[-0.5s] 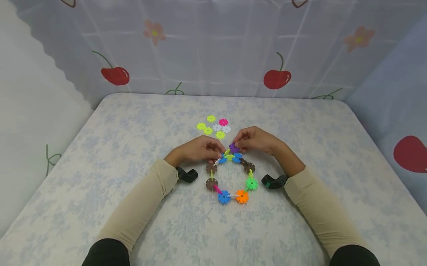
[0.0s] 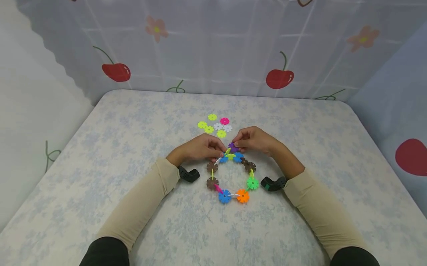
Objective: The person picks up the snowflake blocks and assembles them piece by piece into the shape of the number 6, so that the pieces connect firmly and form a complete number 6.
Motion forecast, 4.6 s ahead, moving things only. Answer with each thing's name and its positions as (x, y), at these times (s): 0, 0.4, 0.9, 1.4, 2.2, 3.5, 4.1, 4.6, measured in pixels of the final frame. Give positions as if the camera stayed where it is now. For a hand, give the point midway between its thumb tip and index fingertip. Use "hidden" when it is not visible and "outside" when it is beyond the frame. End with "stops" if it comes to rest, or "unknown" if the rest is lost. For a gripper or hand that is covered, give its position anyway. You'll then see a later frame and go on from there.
white snowflake block: (228, 128) (228, 128) (228, 128) (228, 128) (239, 139) (233, 142) stops
right hand: (236, 145) (233, 146) (234, 139) (236, 133) (243, 139) (236, 142) stops

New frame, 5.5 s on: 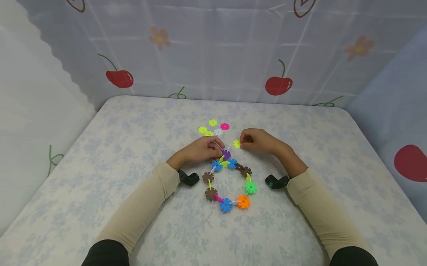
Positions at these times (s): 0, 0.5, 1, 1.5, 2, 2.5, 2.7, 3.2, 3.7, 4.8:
pink snowflake block: (225, 126) (225, 126) (225, 126) (225, 126) (225, 126) (225, 126) (225, 126) (225, 126) (234, 134) (242, 142)
right hand: (241, 145) (243, 142) (238, 143) (235, 141) (235, 143) (234, 142) (238, 137) (234, 127) (239, 135) (245, 140)

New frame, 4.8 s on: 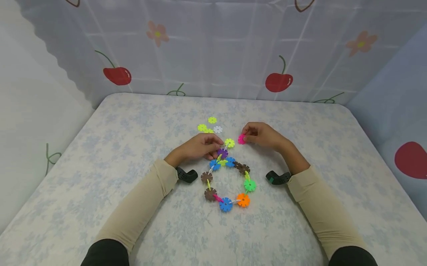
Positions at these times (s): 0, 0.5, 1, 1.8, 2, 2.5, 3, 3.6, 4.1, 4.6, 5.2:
pink snowflake block: (242, 139) (238, 141) (235, 140) (233, 142) (233, 142) (232, 141) (230, 143) stops
white snowflake block: (218, 129) (218, 129) (218, 129) (218, 129) (218, 129) (218, 129) (228, 134) (241, 138) (236, 142) stops
right hand: (245, 137) (241, 142) (239, 142) (236, 143) (236, 143) (235, 133) (235, 135) (244, 137) (241, 140) stops

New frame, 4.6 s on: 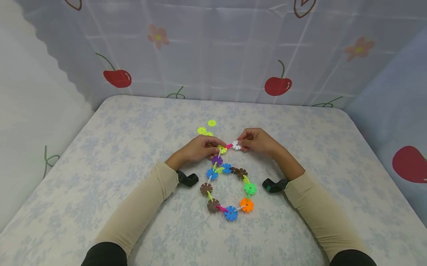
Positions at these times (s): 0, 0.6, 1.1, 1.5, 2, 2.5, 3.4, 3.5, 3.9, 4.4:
pink snowflake block: (229, 146) (229, 146) (228, 146) (227, 145) (223, 145) stops
white snowflake block: (237, 145) (235, 145) (234, 144) (232, 144) (228, 143) stops
neon yellow snowflake block: (211, 123) (211, 123) (211, 123) (211, 123) (211, 123) (211, 123) (227, 131) (229, 132) (237, 144) (235, 146)
right hand: (240, 143) (238, 143) (236, 142) (235, 142) (233, 137) (224, 121) (231, 131) (234, 132) (243, 144) (241, 147)

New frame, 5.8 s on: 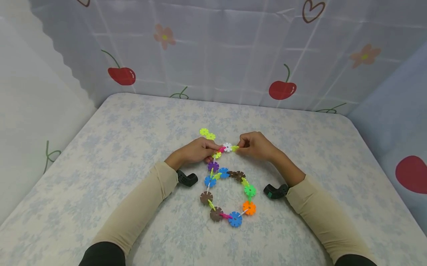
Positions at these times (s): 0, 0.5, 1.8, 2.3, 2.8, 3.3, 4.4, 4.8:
white snowflake block: (214, 160) (214, 161) (208, 163) stops
neon yellow snowflake block: (217, 154) (216, 155) (208, 156) stops
pink snowflake block: (222, 149) (220, 150) (213, 150) stops
white snowflake block: (227, 147) (226, 147) (218, 147) stops
neon yellow snowflake block: (235, 148) (232, 148) (226, 148) stops
neon yellow snowflake block: (211, 137) (211, 137) (224, 140) (238, 143) (235, 149) (233, 149) stops
right hand: (240, 152) (238, 151) (228, 140) (240, 142) (240, 146) (237, 148) (235, 141) (219, 129)

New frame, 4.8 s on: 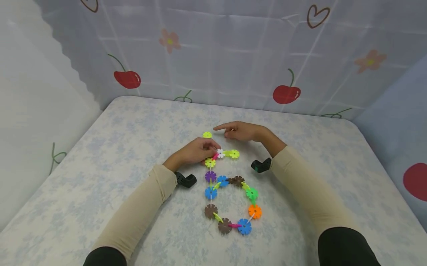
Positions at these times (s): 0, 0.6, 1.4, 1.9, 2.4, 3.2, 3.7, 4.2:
neon yellow snowflake block: (207, 135) (220, 137) (239, 142) (245, 153) (243, 154) (244, 155) (243, 155) (245, 152)
right hand: (222, 133) (225, 139) (242, 142) (250, 155) (249, 157) (248, 160) (248, 159) (249, 155)

